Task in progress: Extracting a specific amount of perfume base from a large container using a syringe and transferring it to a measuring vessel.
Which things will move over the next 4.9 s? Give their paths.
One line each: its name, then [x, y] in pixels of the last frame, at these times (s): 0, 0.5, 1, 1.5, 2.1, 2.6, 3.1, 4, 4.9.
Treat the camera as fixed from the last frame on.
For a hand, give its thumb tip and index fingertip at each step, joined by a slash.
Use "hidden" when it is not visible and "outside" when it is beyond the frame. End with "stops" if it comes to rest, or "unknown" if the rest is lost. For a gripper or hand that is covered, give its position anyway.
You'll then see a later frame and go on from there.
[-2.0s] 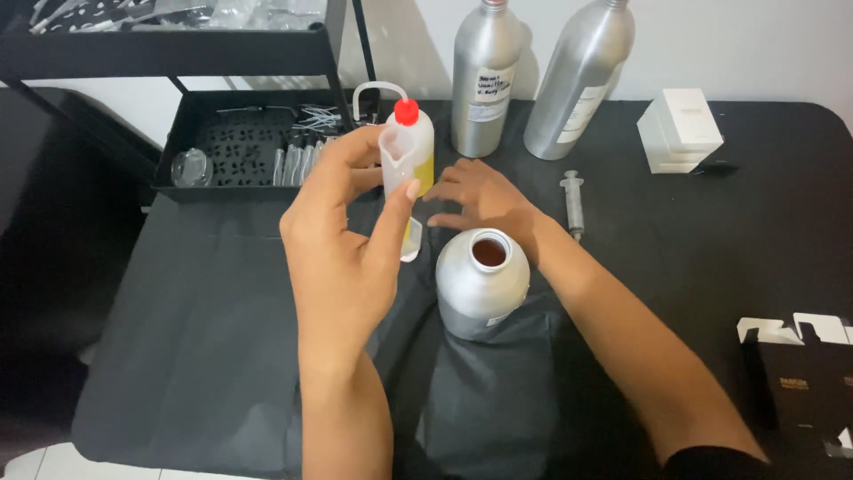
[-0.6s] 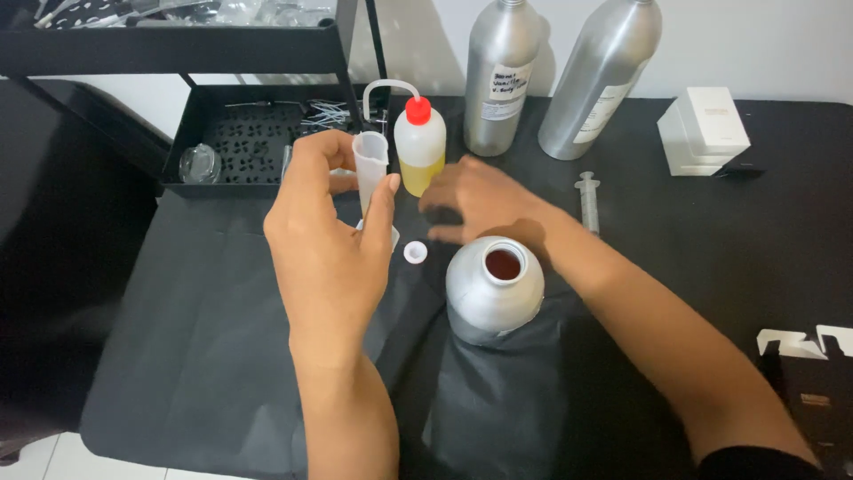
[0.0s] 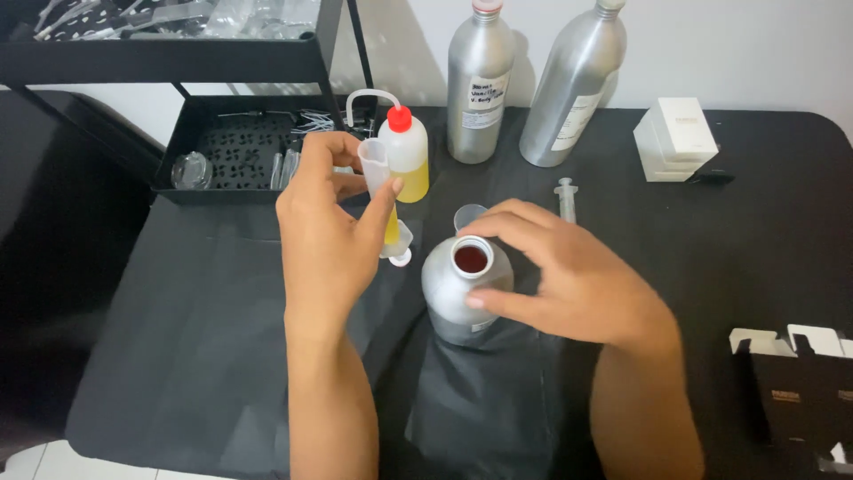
small plastic graduated cylinder: [384, 197] [402, 210] [359, 239] [361, 243] [353, 245] [349, 248] stops
white and pink bottle cap: [400, 257] [400, 257] [400, 257] [400, 257] [400, 257] [400, 257] [400, 257] [399, 257] [407, 223]
left hand: [396, 180]/[363, 160] [408, 185]/[383, 175] [361, 224]/[341, 222] [367, 235]/[356, 238] [360, 235]/[351, 250] [355, 235]/[347, 237] [362, 235]/[329, 210] [414, 294]/[386, 242] [449, 351]/[405, 277]
right hand: [471, 300]/[463, 249] [467, 286]/[479, 261] [465, 286]/[472, 253] [464, 290]/[470, 259] [465, 287]/[471, 256] [472, 290]/[469, 252] [568, 164]/[547, 167] [407, 278]/[403, 239] [413, 243]/[402, 213]

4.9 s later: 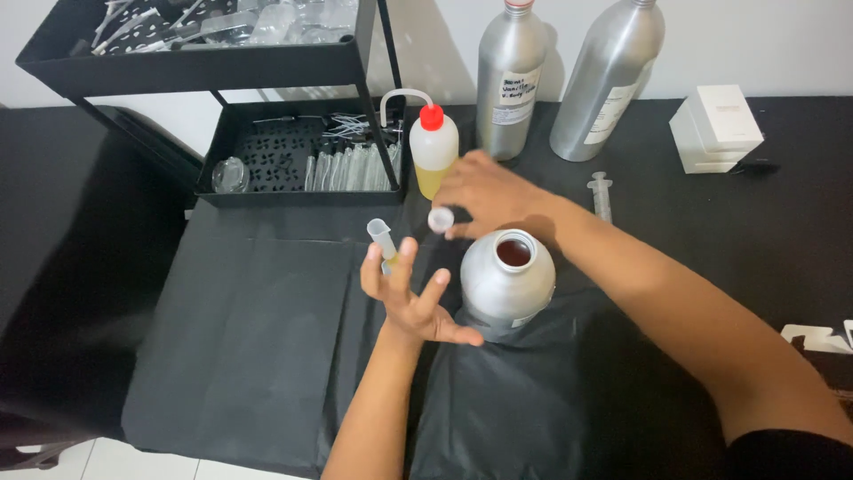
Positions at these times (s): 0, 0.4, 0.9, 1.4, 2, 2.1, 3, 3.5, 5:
white and pink bottle cap: [441, 220] [510, 200] [532, 257] [527, 251] [529, 254] [523, 254] [512, 262] [522, 249] [514, 254]
left hand: [490, 346]/[446, 273] [512, 344]/[468, 278] [513, 337]/[466, 277] stops
right hand: [447, 240]/[436, 211] [514, 218]/[489, 186] [530, 262]/[512, 242] [530, 265]/[538, 248] [513, 269]/[514, 222] [504, 262]/[523, 247] [511, 267]/[535, 252] [538, 261]/[491, 256] [493, 267]/[537, 252]

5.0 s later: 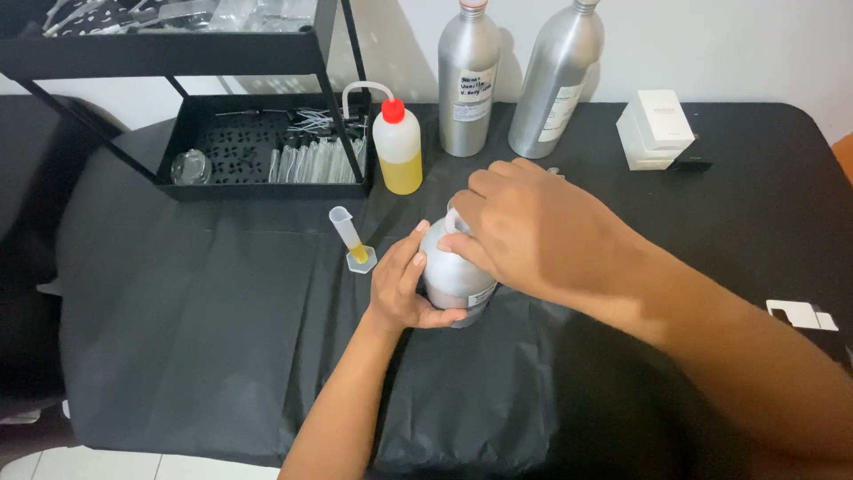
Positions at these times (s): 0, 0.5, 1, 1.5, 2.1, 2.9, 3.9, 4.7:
right hand: [447, 244]/[487, 231] [444, 258]/[433, 211] [459, 250]/[444, 214] [461, 255]/[448, 202] [483, 231]/[444, 210] [480, 228]/[448, 215] [480, 231]/[450, 205] [477, 233]/[451, 202]

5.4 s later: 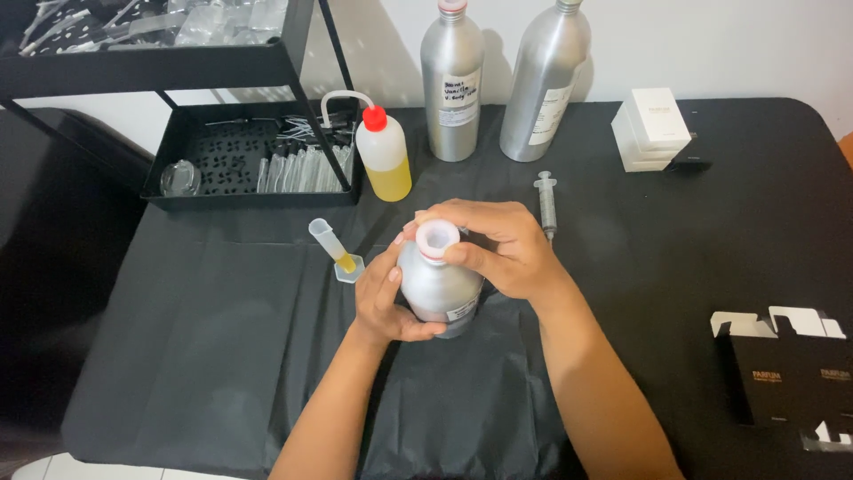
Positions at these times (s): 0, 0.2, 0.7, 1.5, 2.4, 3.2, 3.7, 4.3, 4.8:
right hand: [445, 250]/[419, 221] [444, 257]/[420, 223] [432, 260]/[428, 227] [448, 254]/[415, 223] [445, 268]/[407, 208] [454, 262]/[429, 170] [442, 266]/[443, 190] [442, 261]/[431, 189] [422, 270]/[444, 209]

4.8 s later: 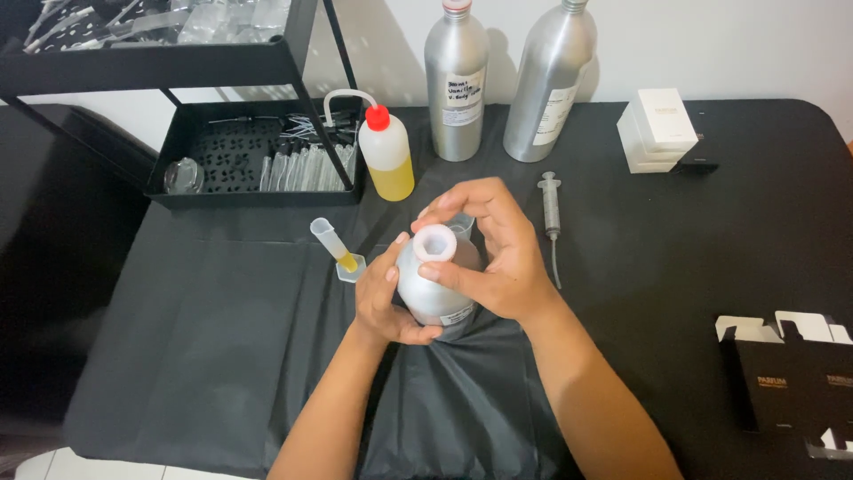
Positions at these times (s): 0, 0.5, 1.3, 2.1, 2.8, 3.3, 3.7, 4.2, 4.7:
left hand: [444, 336]/[393, 272] [456, 332]/[395, 267] [460, 329]/[394, 263] [458, 329]/[396, 268] [456, 331]/[397, 271] [459, 337]/[402, 266] [459, 330]/[398, 264] [456, 334]/[394, 255] [459, 334]/[396, 251]
right hand: [421, 273]/[444, 211] [433, 262]/[436, 264] [422, 254]/[430, 257] [421, 258]/[432, 261] [416, 258]/[426, 256] [406, 271]/[399, 235] [402, 267]/[396, 241] stops

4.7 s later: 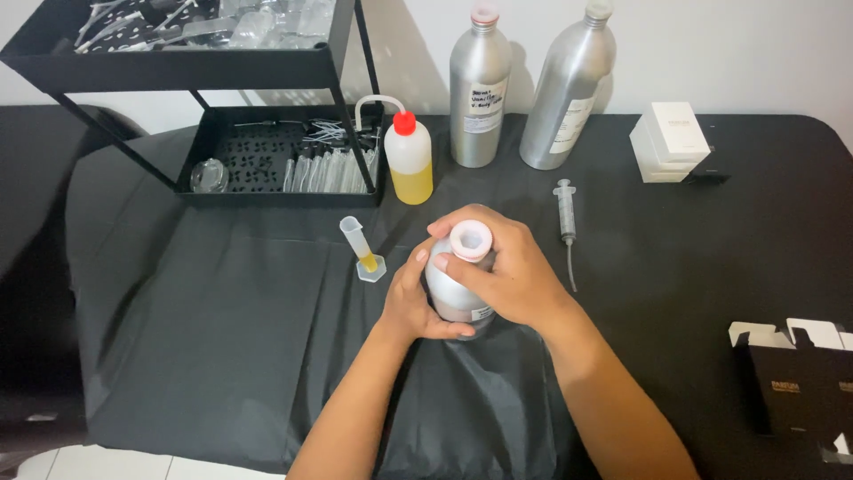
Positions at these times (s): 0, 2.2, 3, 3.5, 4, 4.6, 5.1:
labelled aluminium bottle: [458, 285] hidden hidden [400, 75] [382, 91] [392, 82] [392, 82]
white and pink bottle cap: [471, 239] hidden hidden outside [383, 21] stops
left hand: [484, 329]/[426, 247] [482, 298]/[480, 271] [484, 292]/[479, 265] [482, 291]/[468, 287] [482, 292]/[456, 292] [471, 287]/[447, 290] [432, 279]/[433, 260]

